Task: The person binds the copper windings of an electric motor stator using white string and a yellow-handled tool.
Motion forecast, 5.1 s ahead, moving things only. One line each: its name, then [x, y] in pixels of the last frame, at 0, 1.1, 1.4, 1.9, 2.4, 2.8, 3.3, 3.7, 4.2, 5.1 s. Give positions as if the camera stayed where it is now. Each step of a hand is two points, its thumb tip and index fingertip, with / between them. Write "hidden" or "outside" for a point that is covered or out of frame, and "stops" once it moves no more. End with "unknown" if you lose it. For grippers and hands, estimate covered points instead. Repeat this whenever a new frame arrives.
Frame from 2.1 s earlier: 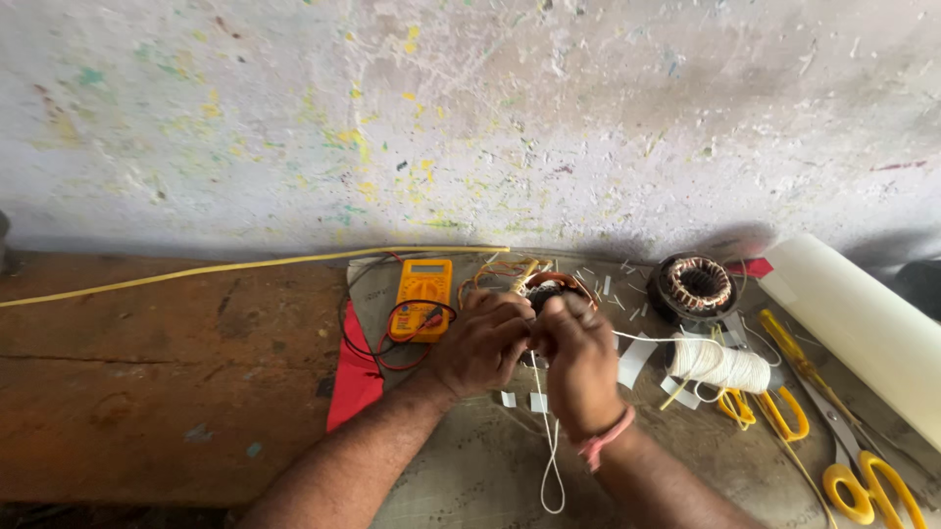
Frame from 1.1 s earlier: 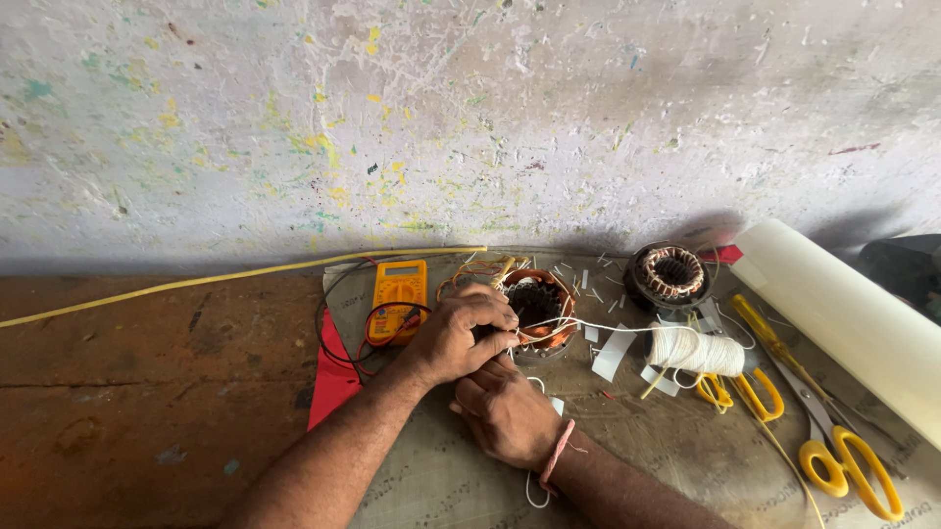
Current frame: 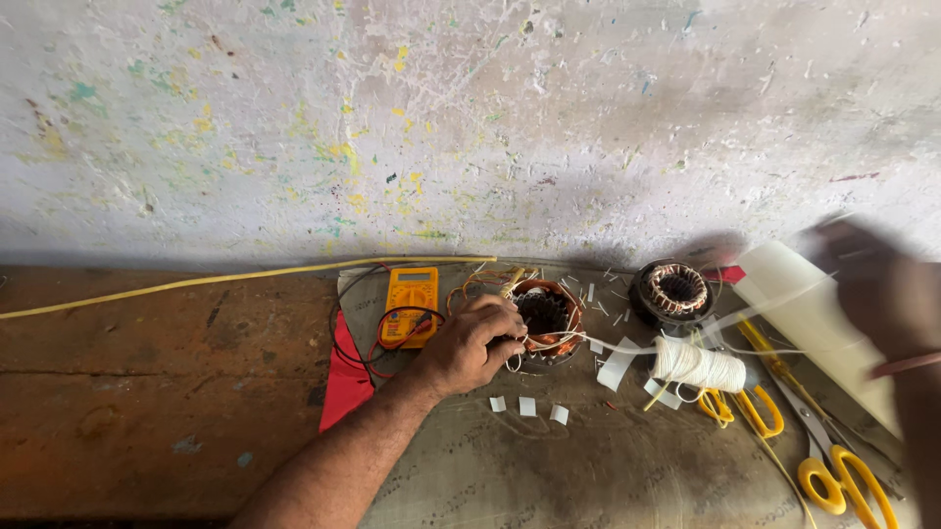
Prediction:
white binding string: [662, 344] [592, 297] [594, 337] [578, 323] [573, 322] [576, 329] [575, 331] [580, 330] [579, 366] [594, 381]
left hand: [521, 349]/[519, 333] [520, 352]/[518, 331] [519, 353]/[518, 334] [519, 351]/[519, 332] [517, 349]/[518, 332] [534, 379]/[529, 319] [531, 375]/[528, 332] [533, 373]/[526, 331] [530, 349]/[524, 334] [528, 355]/[527, 336]

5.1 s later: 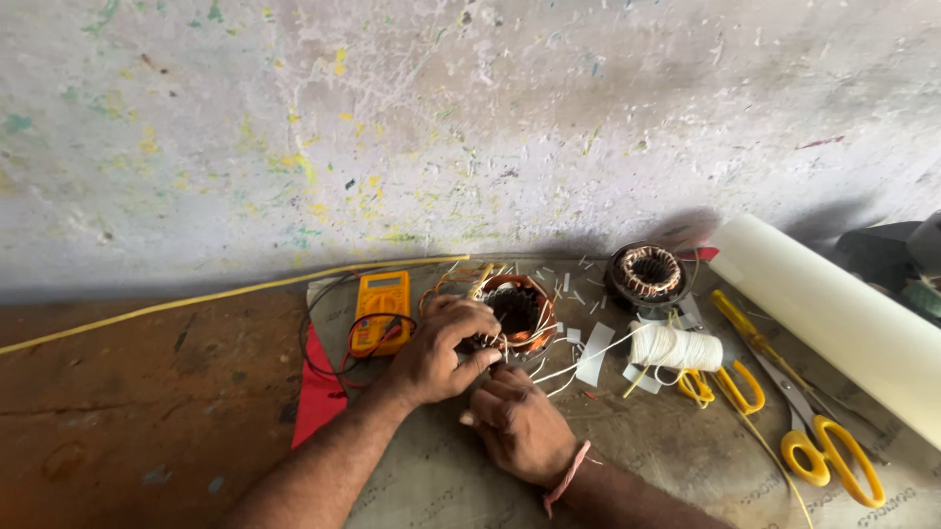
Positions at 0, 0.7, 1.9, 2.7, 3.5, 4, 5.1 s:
white binding string: [562, 373] [560, 363] [575, 402] [582, 447] [678, 480] outside [576, 512]
left hand: [494, 353]/[492, 333] [503, 339]/[494, 334] [519, 472]/[539, 448] [587, 510]/[582, 503] outside [482, 435]/[500, 415] [461, 429]/[429, 372]
right hand: [463, 422]/[479, 418] [460, 418]/[476, 414] [554, 480]/[546, 474] outside/[621, 422] [812, 114]/[793, 121] outside/[504, 520] [534, 405]/[525, 383]

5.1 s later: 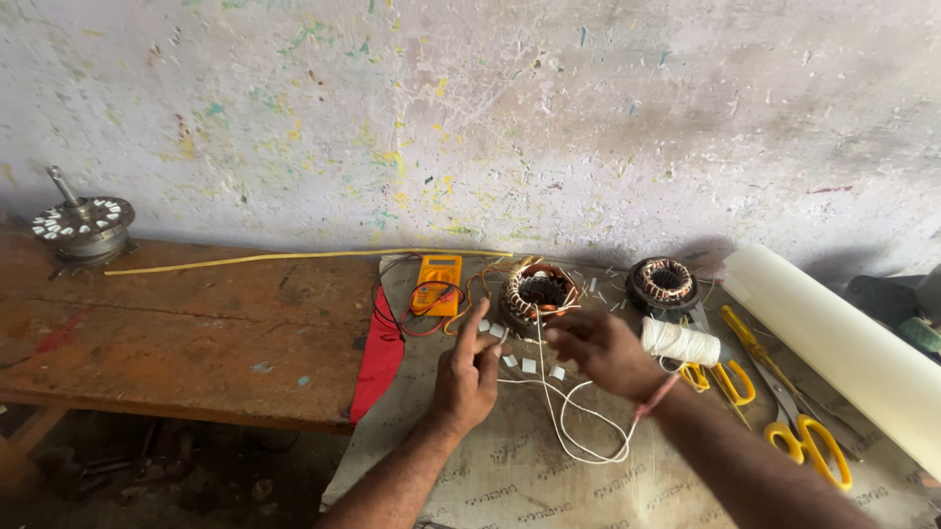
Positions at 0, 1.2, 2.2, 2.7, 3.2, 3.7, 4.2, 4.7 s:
white binding string: [573, 419] [566, 406] stops
left hand: [496, 349]/[480, 302] [520, 336]/[508, 340] [529, 321]/[521, 328] [530, 325]/[522, 326] [527, 319]/[522, 321] [528, 333]/[516, 329] [530, 324]/[523, 327] [524, 331]/[518, 324]
right hand: [552, 340]/[547, 328] [588, 341]/[587, 347] [591, 356]/[592, 361] stops

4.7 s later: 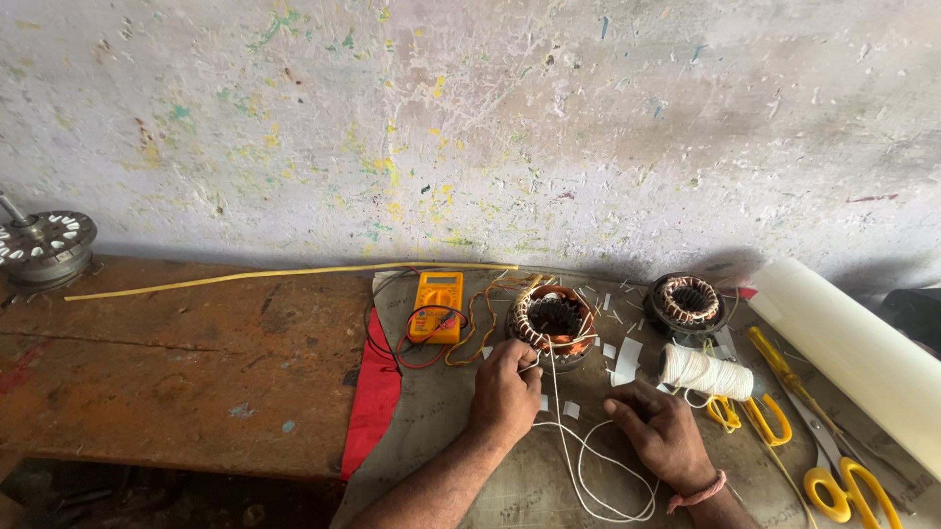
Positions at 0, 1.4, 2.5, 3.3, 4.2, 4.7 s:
left hand: [536, 369]/[529, 362] [541, 365]/[530, 366] [566, 396]/[556, 393] [540, 372]/[528, 377] [545, 359]/[539, 361] [540, 356]/[531, 355]
right hand: [610, 405]/[612, 404] [609, 411]/[611, 406] [578, 375]/[578, 390] [643, 390]/[641, 388] [627, 401]/[627, 394] [758, 389]/[770, 387]

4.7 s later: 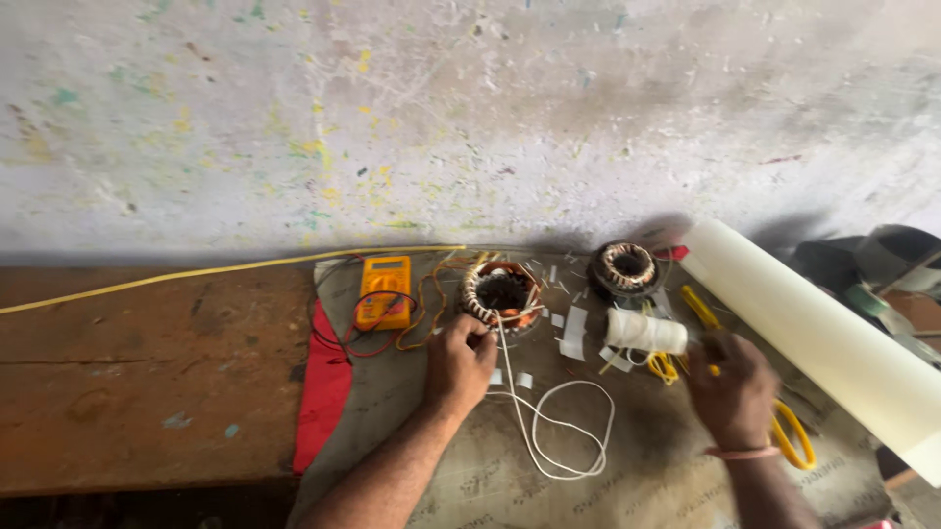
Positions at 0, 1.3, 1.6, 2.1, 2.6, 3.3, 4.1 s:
white binding string: [547, 423] [540, 419] [541, 423] [517, 420] [516, 429] [498, 355] [501, 350]
yellow-handled screwdriver: [709, 320] [719, 315] [736, 292] [533, 422] [522, 412] [511, 414] [511, 426]
right hand: [695, 348]/[704, 345] [730, 336]/[722, 328] [731, 325]/[735, 312] [520, 400]/[519, 388] [512, 404]/[514, 383] [501, 401]/[497, 383] [503, 420]/[497, 396]

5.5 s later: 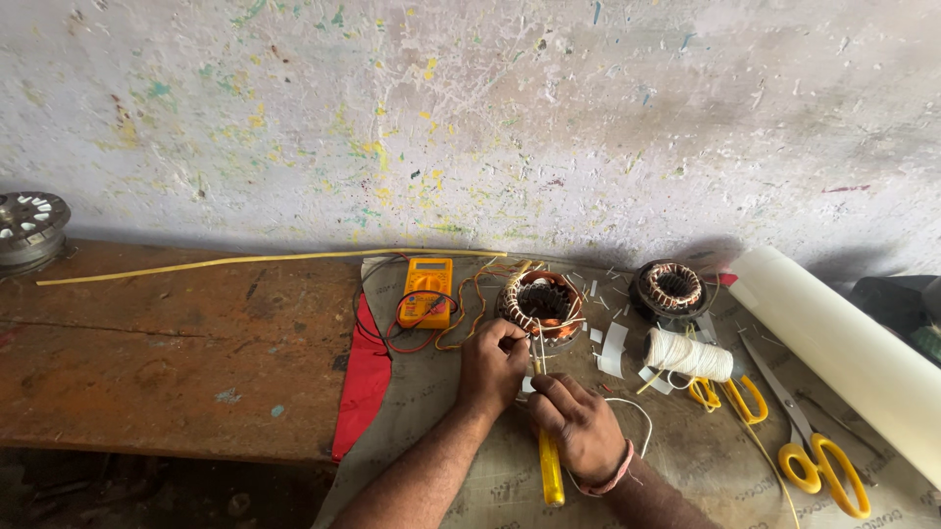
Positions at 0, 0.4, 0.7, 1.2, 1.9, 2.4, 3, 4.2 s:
white binding string: [544, 360] [543, 359] [543, 360] [547, 356] [586, 434] [582, 434] [580, 277] [609, 438]
yellow-handled screwdriver: [547, 429] [547, 433] [553, 433] [560, 430] [626, 307] [623, 338] [623, 338] hidden
left hand: [523, 339]/[520, 339] [522, 339]/[519, 338] [522, 338]/[520, 338] [521, 355]/[527, 337] [552, 359]/[531, 356] [552, 368]/[533, 365] [540, 367]/[535, 366] [527, 335]/[529, 299]
right hand: [539, 421]/[533, 399] [537, 419]/[534, 399] [539, 426]/[535, 403] [541, 419]/[539, 401] [623, 300]/[638, 293] [547, 318]/[532, 313] [744, 111]/[737, 101] [582, 296]/[558, 305]

